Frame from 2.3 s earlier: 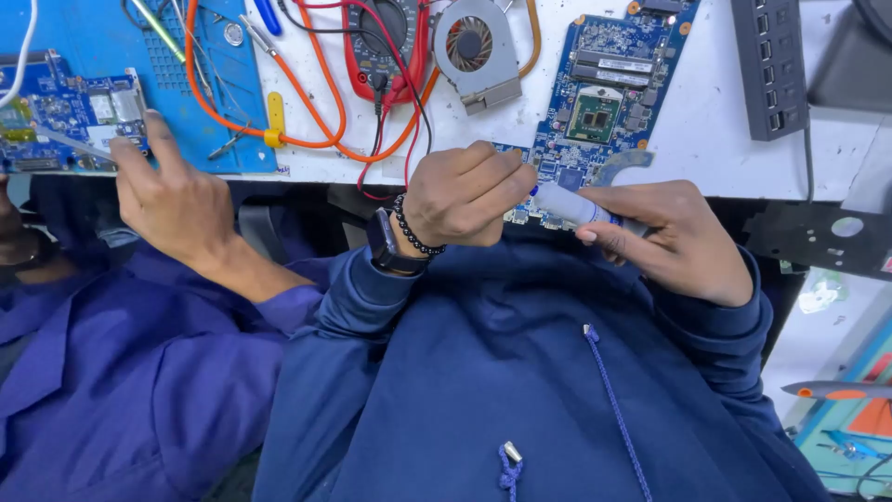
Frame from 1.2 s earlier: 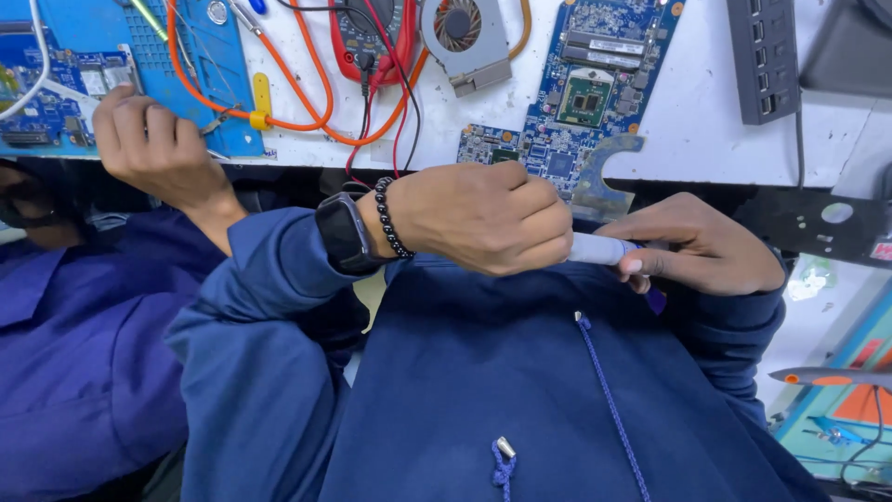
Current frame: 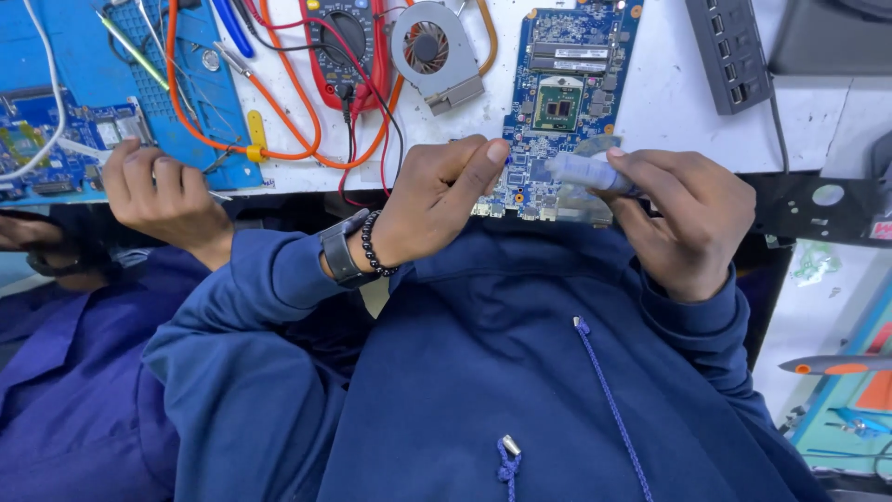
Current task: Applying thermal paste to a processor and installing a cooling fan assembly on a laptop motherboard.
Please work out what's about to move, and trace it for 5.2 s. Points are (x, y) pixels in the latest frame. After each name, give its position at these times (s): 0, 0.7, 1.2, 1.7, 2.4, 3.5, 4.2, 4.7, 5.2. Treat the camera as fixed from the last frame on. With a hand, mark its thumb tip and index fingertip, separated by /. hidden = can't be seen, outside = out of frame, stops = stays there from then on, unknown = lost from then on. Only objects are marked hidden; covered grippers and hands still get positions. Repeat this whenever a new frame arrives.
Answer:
thermal paste syringe: (602, 174) (608, 165) (621, 188) (770, 203) (730, 69) hidden (659, 92) (666, 90) (673, 87)
left hand: (497, 150)/(476, 197) (415, 172)/(423, 142) (407, 162)/(417, 147) (421, 161)/(418, 163) (413, 169)/(414, 154) (406, 177)/(406, 160) (419, 170)/(413, 153) (415, 176)/(410, 151) (408, 177)/(409, 153)
right hand: (617, 172)/(616, 153) (594, 174)/(617, 146) (622, 207)/(641, 171) (729, 230)/(751, 173) (736, 89)/(738, 35) unknown

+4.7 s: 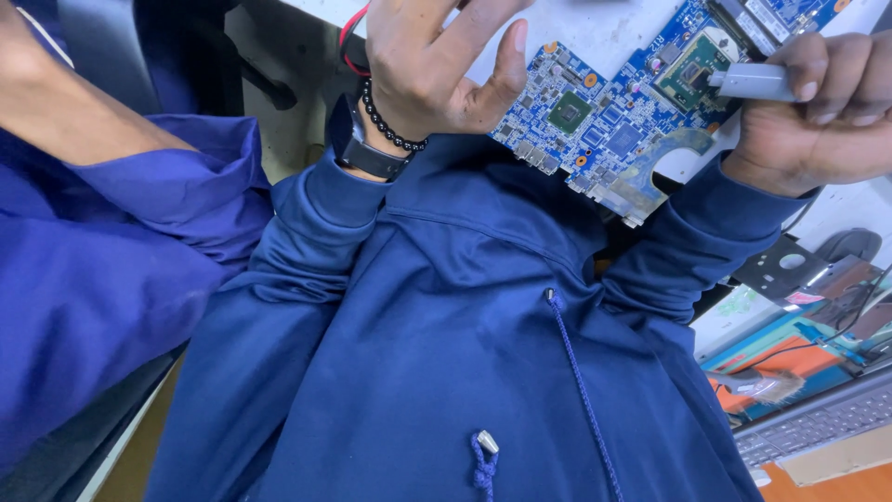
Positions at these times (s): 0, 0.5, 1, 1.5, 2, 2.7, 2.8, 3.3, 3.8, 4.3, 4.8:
thermal paste syringe: (794, 82) (793, 82) (790, 83) (796, 83) (792, 85) (801, 93) (803, 95) (795, 89) (791, 87) (804, 100) (800, 100)
right hand: outside/(878, 115) outside/(875, 113) outside/(873, 113) outside/(878, 114) outside/(873, 117) outside/(881, 133) outside/(882, 135) outside/(874, 124) outside/(874, 120) outside/(885, 151) outside/(885, 141)

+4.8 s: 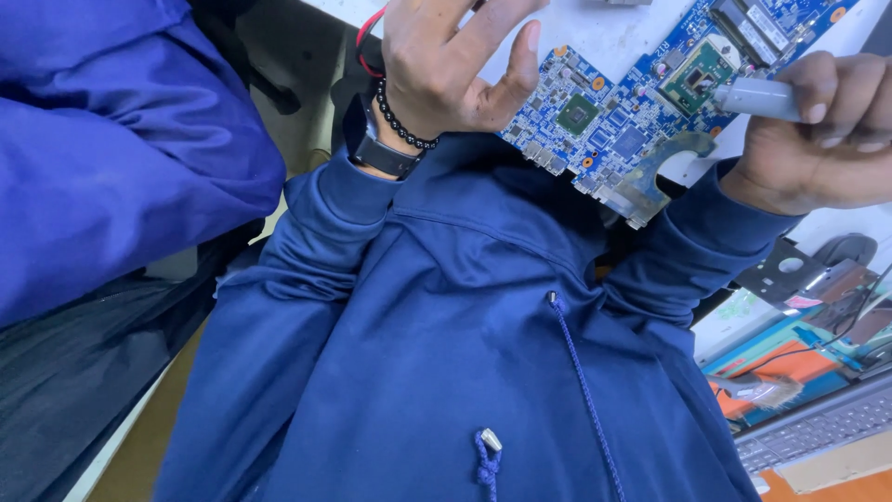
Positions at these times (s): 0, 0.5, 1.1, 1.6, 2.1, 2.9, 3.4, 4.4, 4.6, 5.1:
thermal paste syringe: (797, 102) (786, 87) (786, 84) (788, 83) (797, 89) (794, 87) (819, 95) (827, 97) (826, 97) (833, 113)
right hand: outside/(880, 142) outside/(868, 128) outside/(867, 126) outside/(869, 123) outside/(879, 132) outside/(872, 127) outside outside outside outside

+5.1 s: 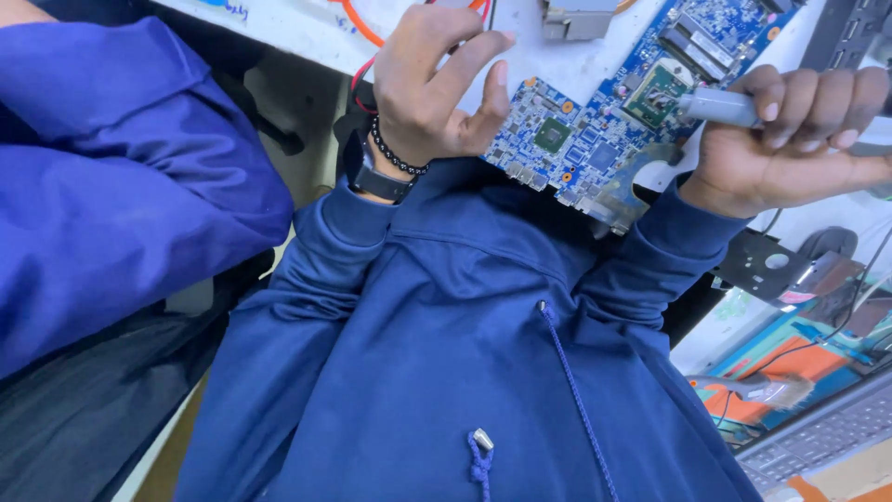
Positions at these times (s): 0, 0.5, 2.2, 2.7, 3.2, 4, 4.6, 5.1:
thermal paste syringe: (774, 114) (788, 116) hidden outside (841, 128) (737, 137) (674, 174) (673, 169)
small blue syringe cap: hidden (511, 42) hidden (506, 22) (506, 22) (527, 28) (697, 137) (701, 139)
left hand: (499, 62)/(503, 40) (500, 62)/(504, 39) (504, 57)/(508, 31) (605, 177)/(588, 165) (677, 234)/(672, 197) (524, 29)/(523, 11) (681, 115)/(683, 131) (685, 119)/(688, 129)
right hand: outside/(836, 142) outside/(812, 137) unknown

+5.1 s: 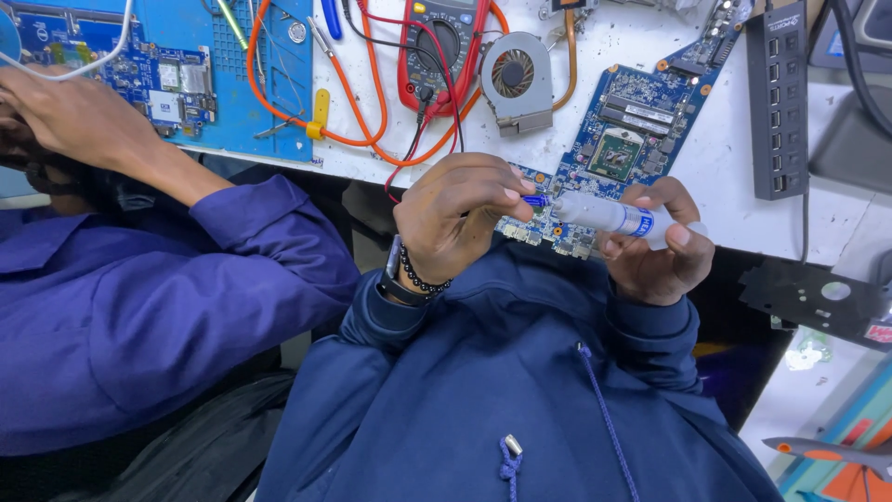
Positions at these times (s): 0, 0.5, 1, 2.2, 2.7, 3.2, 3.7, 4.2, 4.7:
thermal paste syringe: (627, 220) (629, 218) (632, 216) (622, 221) (619, 228) (609, 224) (581, 201) (696, 46) outside
small blue syringe cap: (534, 201) (534, 203) (530, 193) (527, 199) (523, 206) (520, 176) (490, 174) outside hidden
left hand: (519, 192)/(524, 197) (516, 193)/(524, 197) (516, 180)/(526, 191) (524, 187)/(508, 186) (530, 210)/(520, 195) (518, 169)/(513, 174) (493, 159)/(487, 163) (438, 165)/(431, 161) (379, 149)/(445, 153)
right hand: (668, 236)/(641, 205) (667, 230)/(641, 203) (676, 234)/(655, 203) (654, 240)/(643, 208) (653, 245)/(638, 214) (625, 252)/(634, 226) (620, 209)/(592, 188) (704, 68)/(728, 26) (740, 4)/outside

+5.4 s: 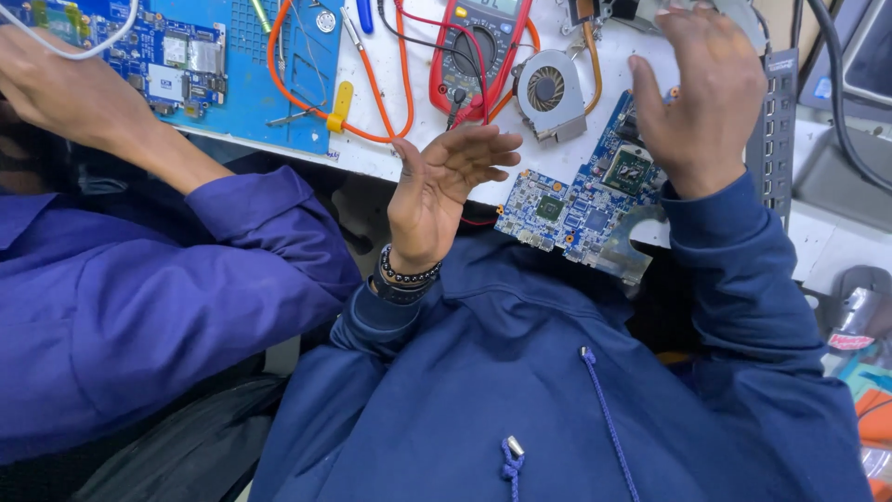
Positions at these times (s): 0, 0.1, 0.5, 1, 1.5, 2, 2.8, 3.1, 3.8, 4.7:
thermal paste syringe: (732, 13) (730, 10) outside outside hidden hidden hidden hidden hidden hidden
cooling fan with copper heat pipe: (548, 92) (548, 92) (548, 92) (564, 85) (672, 64) (691, 53) (694, 79) (808, 86) (719, 251) (679, 246)
red-handled screwdriver: hidden hidden hidden (543, 108) (543, 108) (543, 108) (555, 116) (540, 109) (531, 79) (531, 90)
left hand: (393, 145)/(496, 133) (388, 146)/(497, 135) (350, 180)/(459, 100) (430, 175)/(478, 130) (450, 152)/(466, 135) (455, 165)/(477, 206) (563, 84)/(570, 69) (545, 82)/(560, 57) (540, 107)/(527, 63) (524, 112)/(509, 71)
right hand: (636, 55)/(658, 21) (589, 79)/(625, 27) (507, 118)/(587, 23) (539, 111)/(603, 21) (722, 79)/outside (773, 56)/(632, 9) (775, 89)/(647, 23) outside/(728, 44) (710, 305)/(770, 190) (637, 251)/(761, 223)

